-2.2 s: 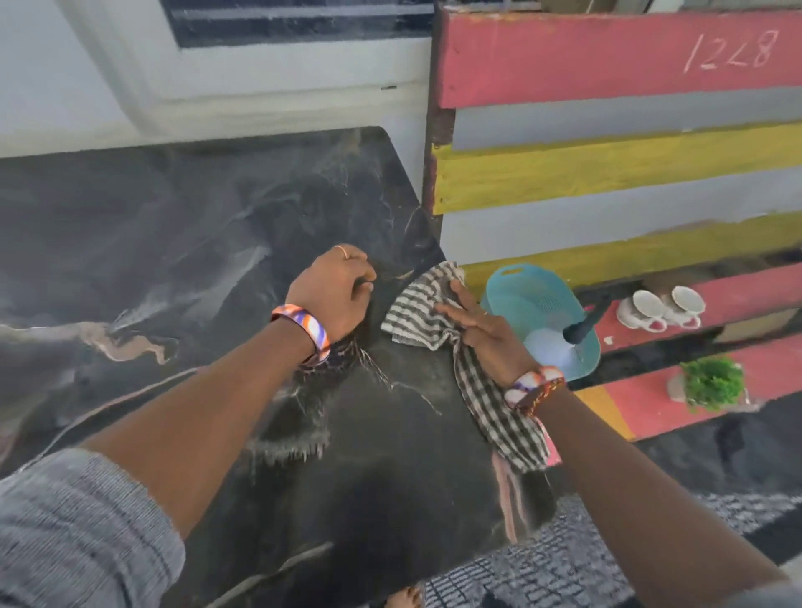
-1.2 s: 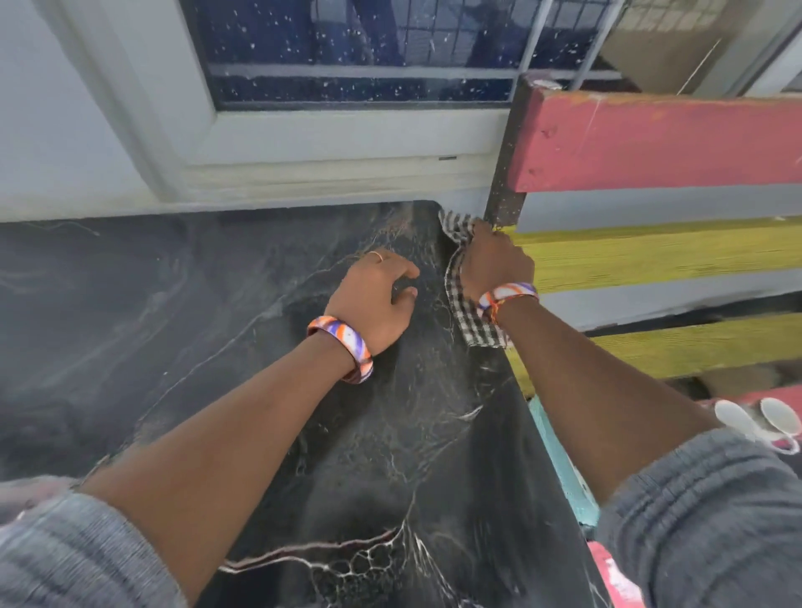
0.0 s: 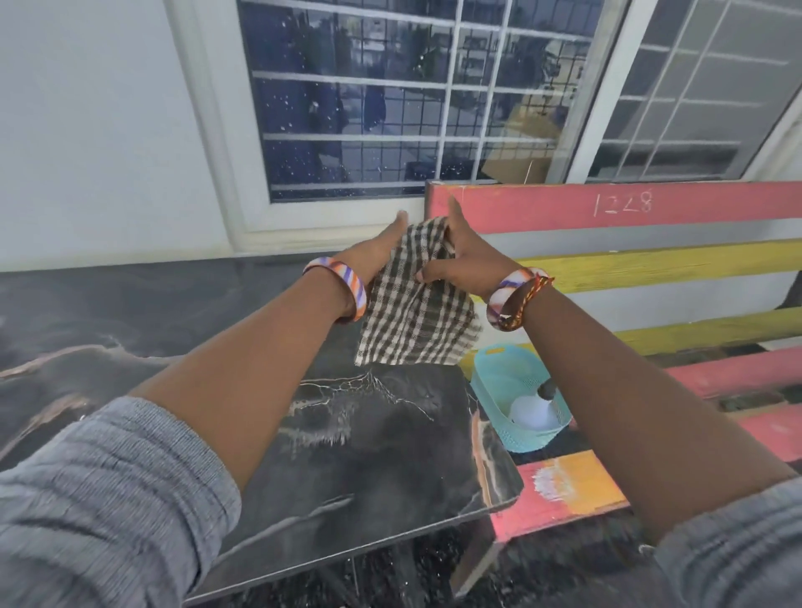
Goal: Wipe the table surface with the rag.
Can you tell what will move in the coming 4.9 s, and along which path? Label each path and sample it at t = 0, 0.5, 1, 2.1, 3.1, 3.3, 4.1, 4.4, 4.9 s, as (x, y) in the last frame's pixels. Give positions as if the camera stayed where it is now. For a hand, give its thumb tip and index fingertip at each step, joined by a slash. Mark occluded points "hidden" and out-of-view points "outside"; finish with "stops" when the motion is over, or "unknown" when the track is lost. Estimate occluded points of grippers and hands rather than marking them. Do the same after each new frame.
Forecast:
black and white checkered rag: (417, 301) (411, 301) (405, 276) (413, 267) (453, 238) (493, 278) (509, 378) (510, 380) (497, 388)
left hand: (425, 207)/(418, 267) (394, 194)/(397, 233) (386, 185)/(408, 201) (402, 191)/(375, 211) (434, 226)/(406, 204) (478, 270)/(449, 248) (500, 374)/(492, 371) (488, 381)/(486, 381) (496, 416)/(489, 422)
right hand: (413, 277)/(449, 201) (436, 267)/(444, 304) (444, 237)/(386, 282) (444, 232)/(429, 234) (472, 245)/(493, 238) (511, 279)/(539, 255) (530, 372)/(517, 356) (531, 365)/(514, 363) (522, 377)/(518, 385)

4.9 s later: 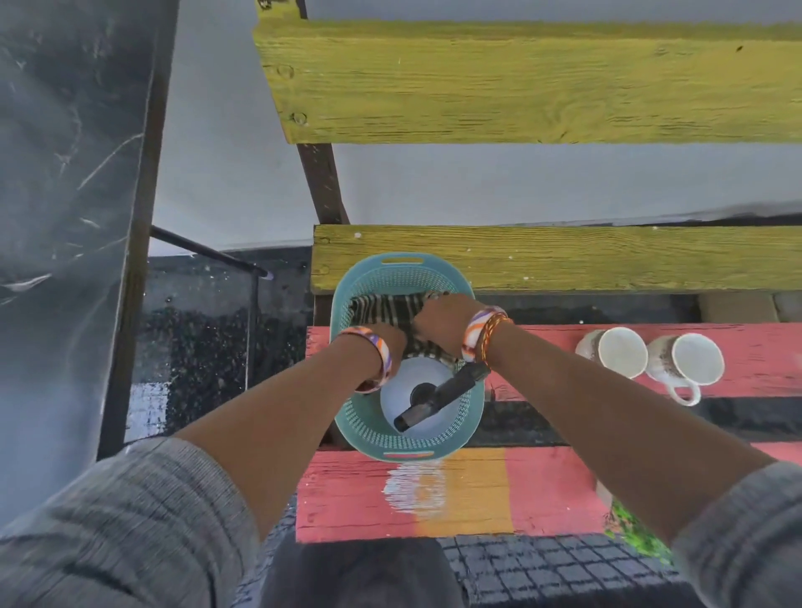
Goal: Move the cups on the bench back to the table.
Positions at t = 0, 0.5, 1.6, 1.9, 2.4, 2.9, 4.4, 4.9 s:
white ceramic cup: (615, 353) hidden (626, 355) (665, 327) hidden hidden outside outside
white ceramic cup: (687, 361) (687, 361) (671, 362) (685, 319) (197, 372) outside outside outside
left hand: (377, 367)/(373, 365) (431, 304)/(455, 306) (635, 375)/(631, 337) (669, 348)/(663, 297) outside unknown
right hand: (437, 324)/(430, 328) (489, 310)/(477, 291) (673, 370)/(675, 327) (678, 320)/(692, 282) (28, 470)/(222, 198) outside outside outside

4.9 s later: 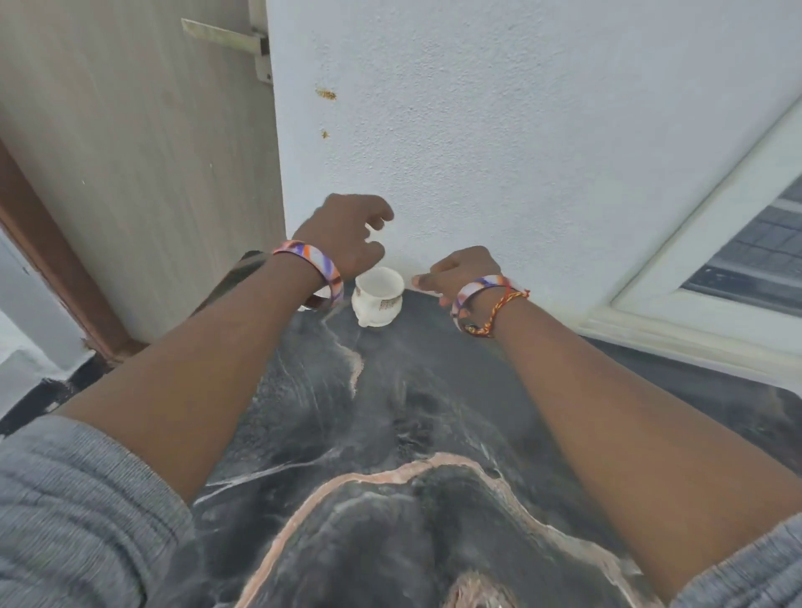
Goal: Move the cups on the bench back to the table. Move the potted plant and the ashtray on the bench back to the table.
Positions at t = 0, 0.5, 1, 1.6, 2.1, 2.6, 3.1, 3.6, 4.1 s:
white ceramic cup: (343, 308) (395, 374) hidden hidden hidden hidden hidden hidden hidden
left hand: (374, 244)/(390, 218) (715, 405)/(727, 392) outside outside outside outside outside outside outside
right hand: (406, 278)/(425, 281) (706, 434)/(742, 453) outside outside outside outside outside outside outside

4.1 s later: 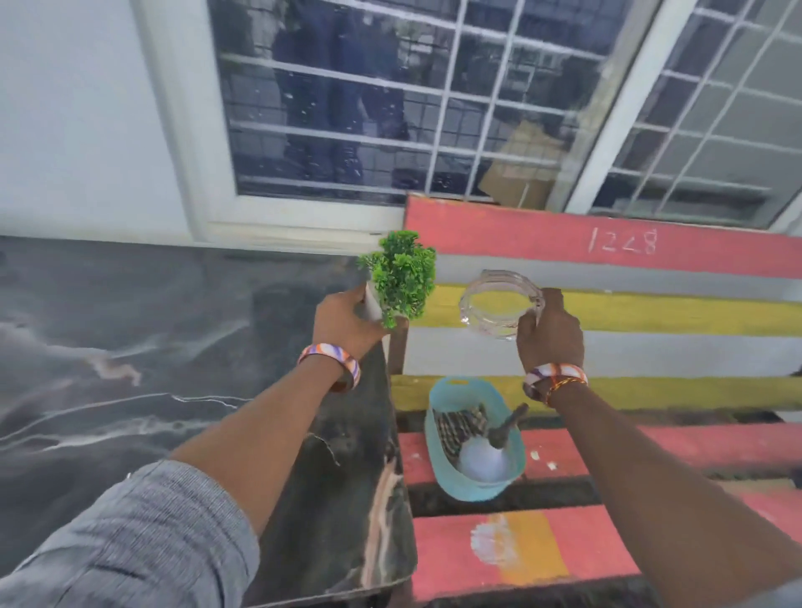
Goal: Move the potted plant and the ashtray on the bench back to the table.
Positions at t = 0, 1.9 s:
small green potted plant: (397, 278) (240, 244)
clear glass ashtray: (501, 303) (300, 267)
left hand: (408, 320)/(385, 305) (226, 273)/(201, 248)
right hand: (535, 312)/(544, 296) (309, 265)/(320, 267)

